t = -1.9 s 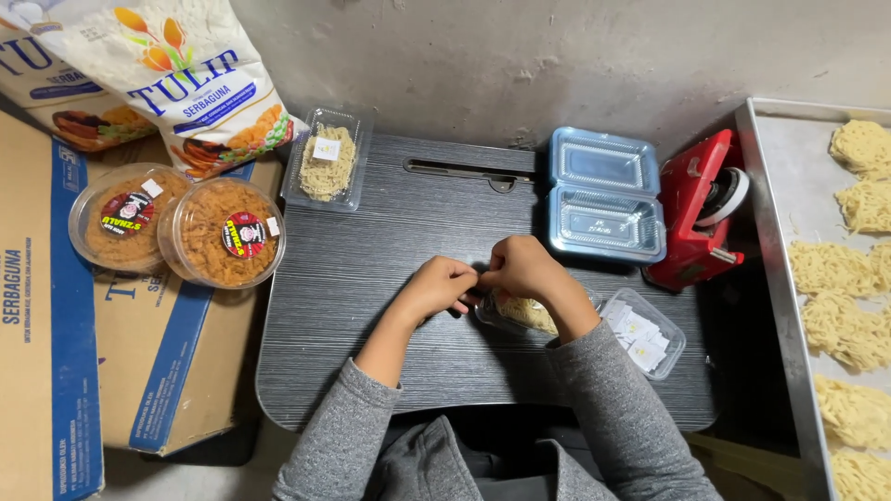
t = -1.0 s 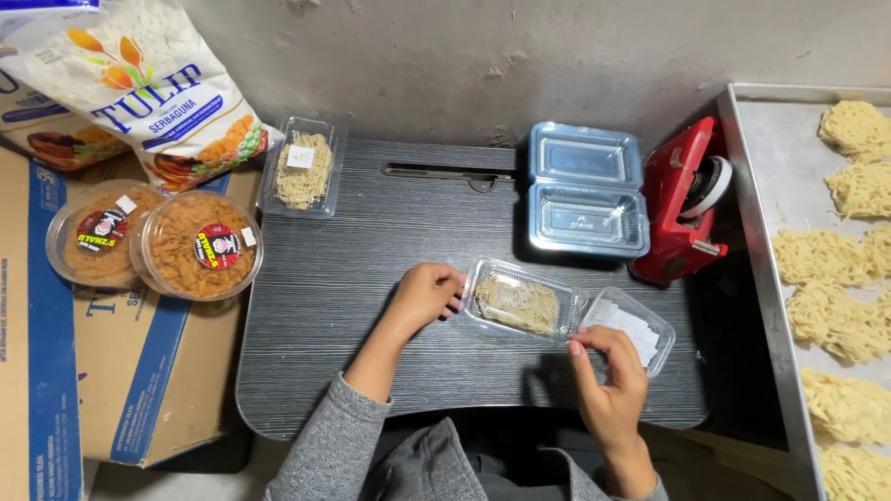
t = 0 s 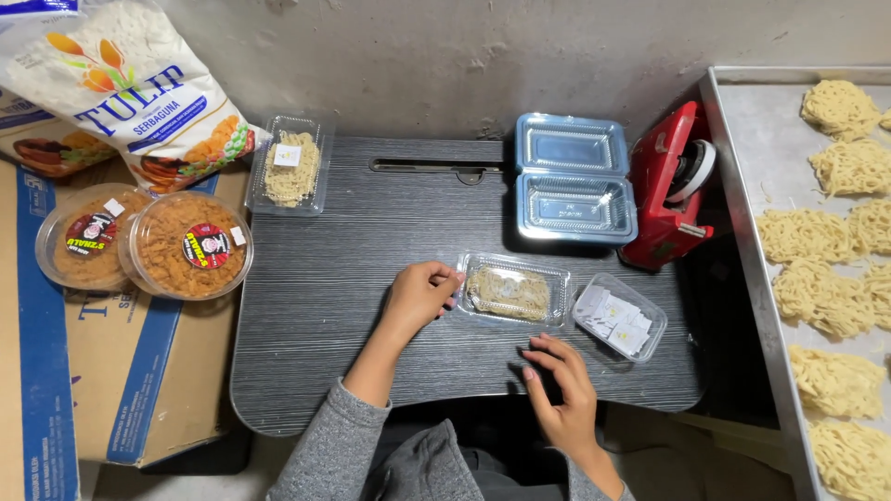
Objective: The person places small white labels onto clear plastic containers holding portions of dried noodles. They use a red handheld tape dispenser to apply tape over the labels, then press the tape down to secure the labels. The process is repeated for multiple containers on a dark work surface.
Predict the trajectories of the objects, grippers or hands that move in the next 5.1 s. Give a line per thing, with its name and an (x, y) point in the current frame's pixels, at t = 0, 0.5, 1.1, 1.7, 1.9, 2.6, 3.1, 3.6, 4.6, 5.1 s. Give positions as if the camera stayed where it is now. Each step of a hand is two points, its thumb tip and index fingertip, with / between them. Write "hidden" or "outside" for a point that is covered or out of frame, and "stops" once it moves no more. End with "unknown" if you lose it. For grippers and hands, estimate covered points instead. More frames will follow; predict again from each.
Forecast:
clear plastic container of noodles: (512, 291) (509, 291) (527, 292) (516, 290) (517, 291) (493, 280) stops
left hand: (462, 277)/(462, 284) (433, 267)/(445, 268) (539, 297)/(547, 273) (498, 332)/(532, 276) (497, 334)/(531, 275) (672, 212)/(658, 219) (700, 217)/(686, 217) (697, 228)/(685, 226) (683, 228)/(684, 217) (686, 225)/(685, 215)
right hand: (528, 370)/(526, 356) (592, 362)/(586, 350) (644, 329)/(631, 320) (511, 368)/(506, 334) (511, 365)/(512, 332) (694, 266)/(689, 248) (702, 259)/(696, 242) (686, 244)/(677, 238) (676, 245)/(675, 261) (676, 238)/(669, 254)

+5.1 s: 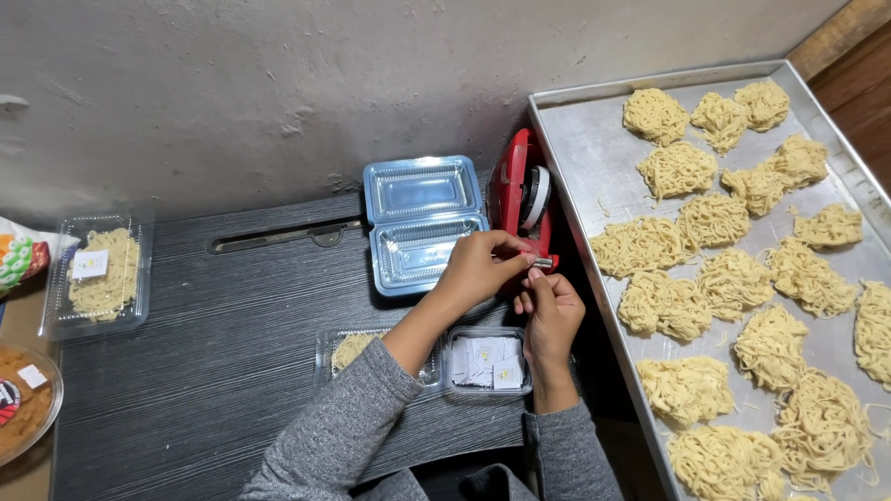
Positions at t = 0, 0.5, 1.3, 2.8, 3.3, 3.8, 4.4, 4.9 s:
clear plastic container of noodles: (354, 354) (354, 354) (354, 354) (370, 366) (349, 356) stops
left hand: (531, 259)/(531, 248) (531, 259)/(530, 247) (532, 262)/(531, 249) (354, 418)/(369, 347) (347, 410)/(340, 344) (350, 412)/(338, 346) (359, 419)/(358, 387) (350, 406)/(349, 397)
right hand: (534, 267)/(530, 284) (535, 267)/(529, 286) (536, 267)/(528, 286) (384, 425)/(378, 433) (373, 401)/(368, 411) stops

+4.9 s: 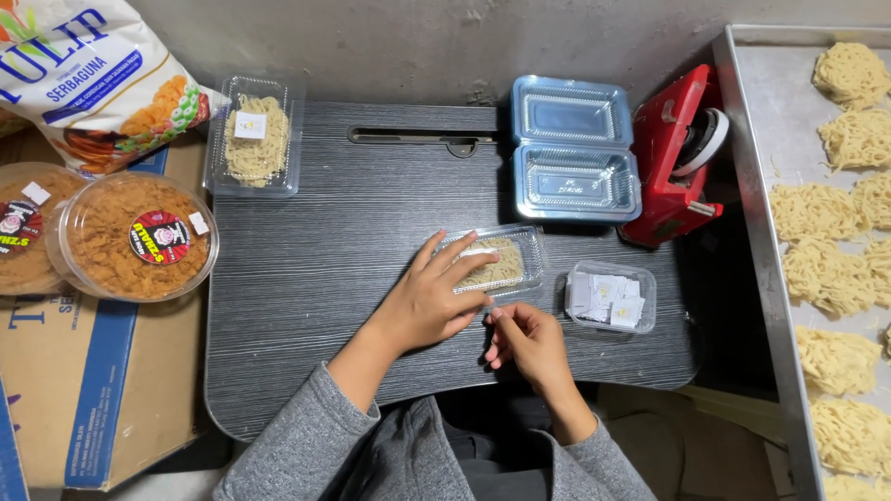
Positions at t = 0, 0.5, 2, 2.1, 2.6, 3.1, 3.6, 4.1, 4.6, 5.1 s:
clear plastic container of noodles: (489, 263) (488, 263) (483, 266) (482, 266) (483, 263) (475, 266) (476, 267) (457, 278) stops
left hand: (478, 313)/(483, 303) (479, 306)/(482, 302) (435, 258)/(434, 229) (408, 249)/(408, 239) (420, 274)/(427, 272) (415, 263)/(420, 268) (408, 273)/(418, 267) (398, 272)/(402, 270) stops
right hand: (495, 310)/(488, 323) (493, 307)/(486, 316) (493, 304)/(492, 305) (490, 306)/(489, 307) (485, 302)/(486, 304) (536, 301)/(539, 279) (536, 288)/(553, 249) (527, 282)/(534, 258) (528, 293)/(546, 263) (524, 289)/(537, 266)

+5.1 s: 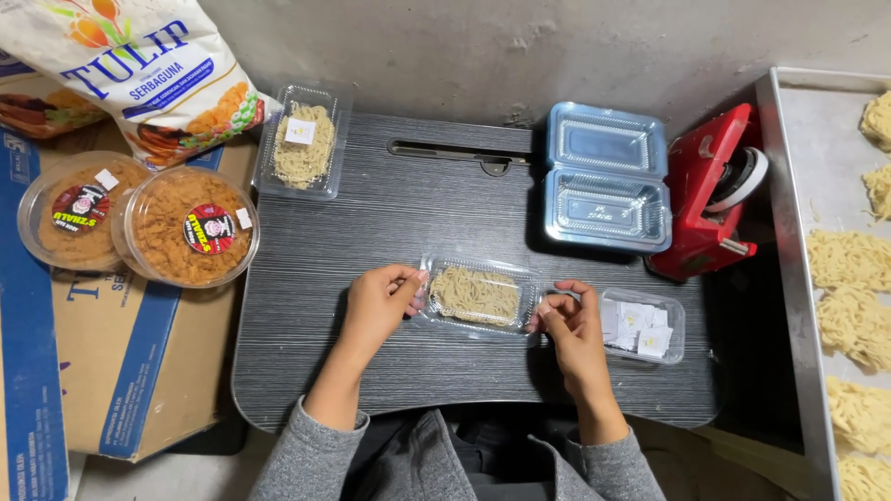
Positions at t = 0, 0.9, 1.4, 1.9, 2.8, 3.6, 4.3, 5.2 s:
clear plastic container of noodles: (479, 296) (506, 289) stops
small white label: hidden hidden hidden (565, 300) (494, 300) (499, 289) stops
left hand: (421, 279)/(426, 281) (532, 287)/(534, 277) (637, 344)/(634, 328) (555, 299)/(568, 293) (496, 277)/(488, 278) (743, 215)/(723, 226) (741, 227)/(726, 224) (731, 214)/(716, 218)
right hand: (545, 309)/(560, 287) (697, 345)/(690, 330) (707, 346)/(694, 335) (703, 349)/(688, 339) (703, 347)/(686, 341) (701, 346)/(681, 340) (718, 326)/(708, 314) (711, 255)/(704, 255)

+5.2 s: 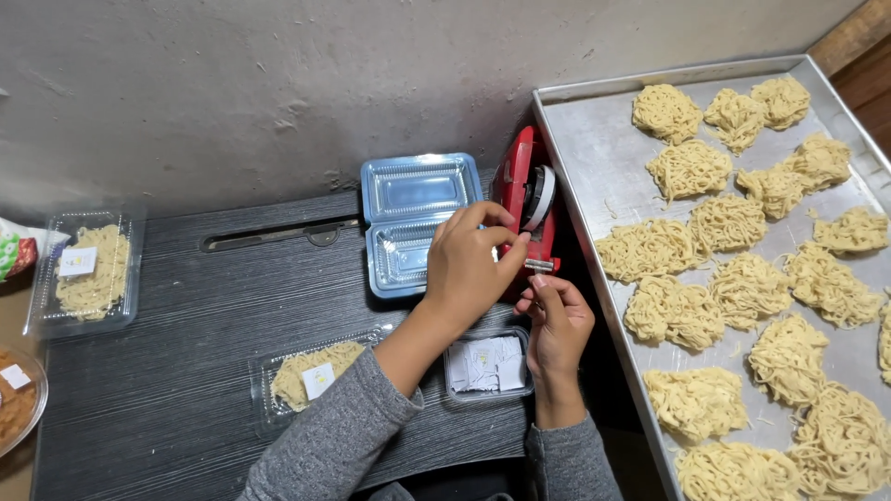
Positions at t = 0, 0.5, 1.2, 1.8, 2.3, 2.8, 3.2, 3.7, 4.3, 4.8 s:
left hand: (523, 243)/(516, 247) (530, 266)/(531, 255) (531, 278)/(529, 251) (401, 339)/(412, 305) (318, 411)/(312, 362) (317, 397)/(305, 367) (316, 394)/(302, 371) stops
right hand: (540, 277)/(536, 278) (536, 274)/(533, 278) (533, 280)/(531, 288) (505, 335)/(496, 332) (355, 373)/(361, 382) (359, 364)/(367, 369) (359, 368)/(368, 371) stops

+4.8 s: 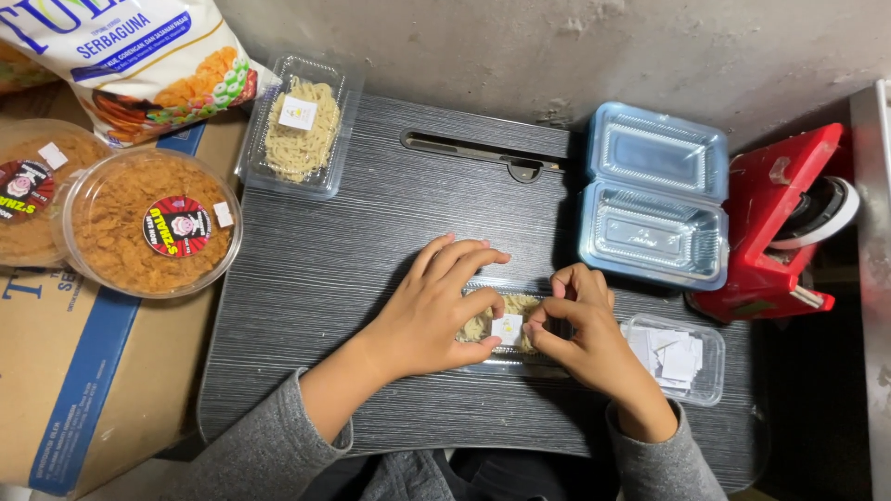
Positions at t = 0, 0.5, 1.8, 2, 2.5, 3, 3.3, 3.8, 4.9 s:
left hand: (498, 339)/(489, 316) (498, 338)/(488, 315) (495, 336)/(505, 286) (494, 336)/(504, 287) (495, 333)/(504, 288) (495, 331)/(508, 291) (496, 331)/(508, 291) (492, 327)/(509, 293) (797, 277)/(770, 269)
right hand: (528, 333)/(541, 337) (521, 334)/(537, 336) (516, 329)/(548, 328) (517, 331)/(554, 326) (558, 350)/(563, 317) (493, 388)/(522, 333) (497, 388)/(526, 337) (593, 387)/(610, 346) (770, 306)/(814, 284)

